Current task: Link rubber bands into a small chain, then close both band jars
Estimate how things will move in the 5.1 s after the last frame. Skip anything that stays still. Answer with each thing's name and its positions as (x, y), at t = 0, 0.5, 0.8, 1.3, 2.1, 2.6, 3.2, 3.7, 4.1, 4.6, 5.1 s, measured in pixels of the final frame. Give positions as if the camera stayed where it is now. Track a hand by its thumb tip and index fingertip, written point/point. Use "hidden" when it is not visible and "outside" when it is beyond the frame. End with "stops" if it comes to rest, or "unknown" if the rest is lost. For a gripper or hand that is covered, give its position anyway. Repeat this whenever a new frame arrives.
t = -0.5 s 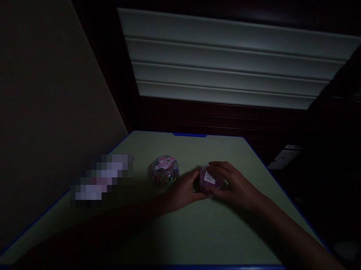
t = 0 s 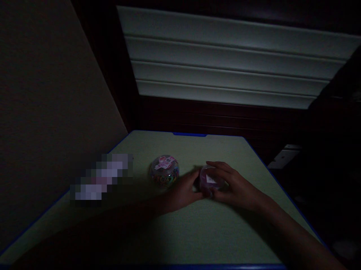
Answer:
right hand: (213, 194)/(204, 172) (208, 192)/(206, 170) (212, 198)/(208, 162) (218, 193)/(209, 167) (206, 189)/(209, 167) (213, 193)/(210, 159) (217, 191)/(208, 169) (207, 191)/(208, 163) (216, 193)/(208, 164) (210, 192)/(206, 168) (203, 189)/(208, 163)

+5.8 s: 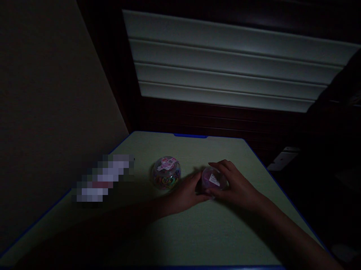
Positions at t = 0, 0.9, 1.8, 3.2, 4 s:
right hand: (210, 193)/(208, 165) (215, 198)/(211, 163) (214, 194)/(211, 164) (219, 194)/(210, 171) (215, 196)/(212, 162)

